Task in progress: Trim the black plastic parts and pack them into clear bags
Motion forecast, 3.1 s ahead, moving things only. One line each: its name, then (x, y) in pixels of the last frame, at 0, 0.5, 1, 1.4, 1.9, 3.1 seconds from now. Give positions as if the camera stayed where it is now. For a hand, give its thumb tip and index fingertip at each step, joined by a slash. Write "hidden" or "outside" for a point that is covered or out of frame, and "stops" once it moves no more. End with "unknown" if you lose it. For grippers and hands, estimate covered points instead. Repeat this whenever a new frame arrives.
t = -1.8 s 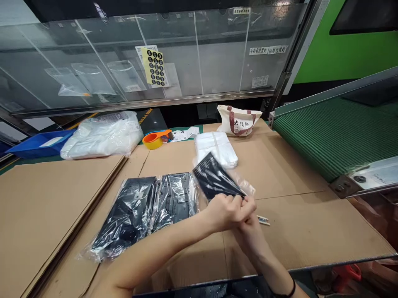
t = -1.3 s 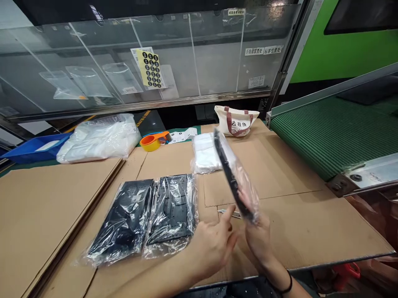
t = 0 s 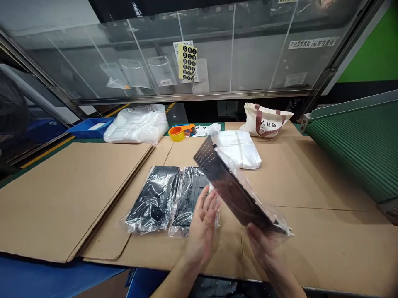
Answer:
black plastic panel in clear bag: (236, 189) (186, 191) (200, 199) (202, 202) (190, 212) (198, 195)
stack of bagged black panels: (188, 199) (188, 199) (188, 199) (202, 208) (196, 201) (198, 202)
left hand: (212, 205)/(209, 187) (176, 187)/(171, 178) (193, 192)/(187, 180) (194, 196)/(186, 183) (188, 208)/(184, 193) (189, 201)/(188, 188)
right hand: (247, 222)/(244, 200) (240, 219)/(245, 201) (219, 208)/(221, 193) (210, 196)/(213, 188) (210, 215)/(206, 195) (206, 196)/(209, 186)

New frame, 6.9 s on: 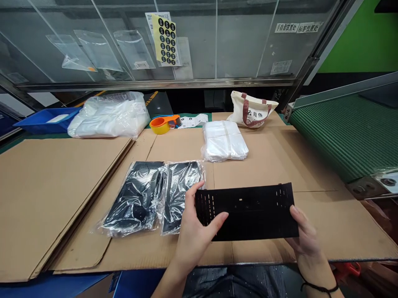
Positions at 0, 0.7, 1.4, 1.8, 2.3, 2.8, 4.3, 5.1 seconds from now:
black vented plastic panel: (246, 212) (244, 215) (245, 208) (245, 204) (247, 204) (245, 205) (237, 200) (278, 177)
left hand: (224, 210)/(202, 183) (205, 196)/(203, 188) (180, 194)/(194, 175) (173, 194)/(198, 175) (176, 193)/(195, 175) (187, 192)/(193, 176) (201, 207)/(185, 183) (224, 141)/(236, 136)
right hand: (289, 207)/(282, 203) (283, 204)/(273, 200) (287, 198)/(273, 196) (289, 197)/(272, 194) (296, 196)/(270, 193) (299, 200)/(271, 200) (268, 214)/(292, 187) (286, 207)/(284, 203)

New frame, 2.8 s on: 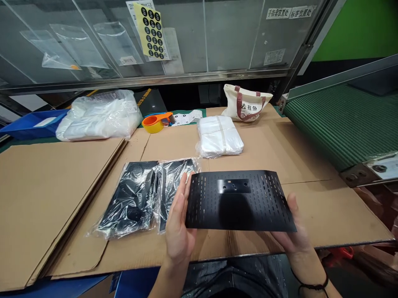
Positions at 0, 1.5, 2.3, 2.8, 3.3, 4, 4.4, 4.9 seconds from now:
black vented plastic panel: (239, 200) (230, 195) (272, 170) (289, 177) (259, 161) (236, 157) (246, 156) (246, 184)
left hand: (179, 191)/(186, 174) (193, 205)/(177, 182) (217, 137)/(228, 130) (215, 144)/(219, 153) (218, 141)/(214, 142) (219, 140)/(216, 141) (216, 131)/(213, 132) (219, 152)/(219, 156)
right hand: (291, 192)/(264, 193) (262, 208)/(285, 180) (280, 199)/(279, 195) (295, 204)/(290, 202) (269, 185)/(263, 183) (248, 174)/(247, 183) (254, 173)/(253, 182) (272, 199)/(263, 198)

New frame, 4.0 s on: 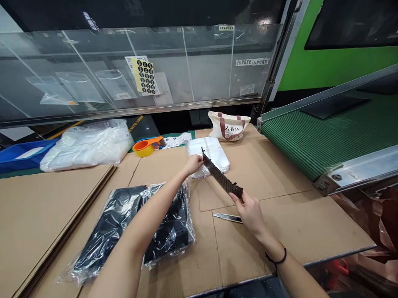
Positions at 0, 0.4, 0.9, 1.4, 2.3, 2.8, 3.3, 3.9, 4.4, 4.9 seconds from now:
black vented plastic panel: (221, 176) (229, 175) (231, 202) (235, 203) (236, 199) (243, 189) (216, 192) (248, 172) (203, 184) (114, 220)
clear plastic bag: (204, 157) (201, 156) (205, 161) (206, 159) (218, 165) (237, 172) (212, 186) (245, 170) (205, 184) (117, 220)
left hand: (207, 160)/(205, 161) (203, 153)/(201, 153) (205, 173)/(205, 176) (210, 177)/(213, 178) (225, 187)/(231, 186) (236, 190)/(241, 189) (247, 206)/(251, 203) (245, 227)/(243, 228) (214, 224)/(206, 193) (76, 249)/(85, 238)
right hand: (232, 192)/(233, 202) (237, 191)/(239, 200) (254, 216)/(248, 215) (246, 226)/(245, 234) (245, 225)/(245, 230) (248, 221)/(246, 225) (233, 221)/(235, 219) (247, 202)/(245, 195) (225, 218)/(211, 205) (217, 224)/(208, 221)

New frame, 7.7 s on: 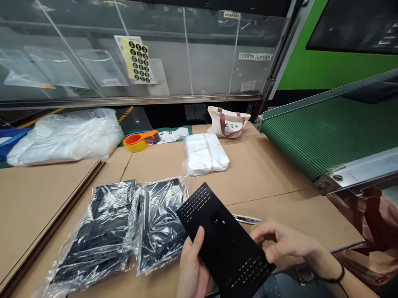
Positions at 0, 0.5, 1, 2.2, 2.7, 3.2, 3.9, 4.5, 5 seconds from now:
black vented plastic panel: (224, 242) (213, 262) (216, 286) (215, 291) (215, 291) (216, 293) (216, 293) (216, 294) (229, 273)
silver utility knife: (244, 219) (242, 196) (236, 248) (236, 251) (235, 253) (235, 255) (236, 255) (237, 255) (247, 203)
left hand: (203, 227)/(203, 219) (204, 243)/(220, 265) (207, 269)/(224, 296) (208, 271)/outside (207, 270)/outside (207, 272)/outside (207, 273)/outside (208, 273)/outside (199, 251)/(210, 244)
right hand: (264, 257)/(244, 251) (247, 206)/(238, 198) (253, 254)/(230, 233) (258, 261)/(235, 241) (257, 266)/(234, 244) (259, 266)/(235, 245) (259, 266)/(235, 245) (260, 266)/(237, 244) (250, 210)/(243, 199)

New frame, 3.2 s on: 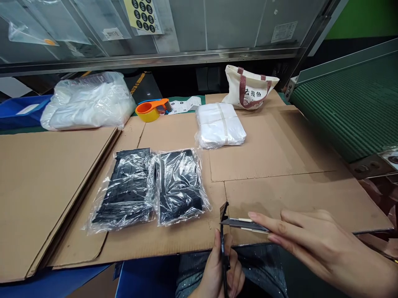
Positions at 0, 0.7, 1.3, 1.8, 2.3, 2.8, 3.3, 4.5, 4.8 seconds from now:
black vented plastic panel: (224, 248) (224, 248) (224, 249) (240, 238) (223, 194) (247, 202) (250, 193) (230, 201) (230, 199)
silver utility knife: (250, 225) (251, 226) (252, 225) (262, 179) hidden hidden hidden hidden hidden
left hand: (216, 232)/(228, 257) (217, 232)/(227, 257) (218, 232)/(228, 259) (210, 216)/(222, 211) (222, 215)/(216, 233) (192, 223)/(203, 208) (190, 205)/(192, 189) (192, 207)/(170, 185) (195, 206)/(173, 184)
right hand: (276, 239)/(250, 216) (277, 240)/(250, 216) (278, 239)/(252, 216) (265, 186)/(258, 174) (277, 185)/(257, 187) (289, 185)/(272, 183) (305, 181)/(274, 186) (270, 197)/(290, 167) (272, 193)/(288, 166)

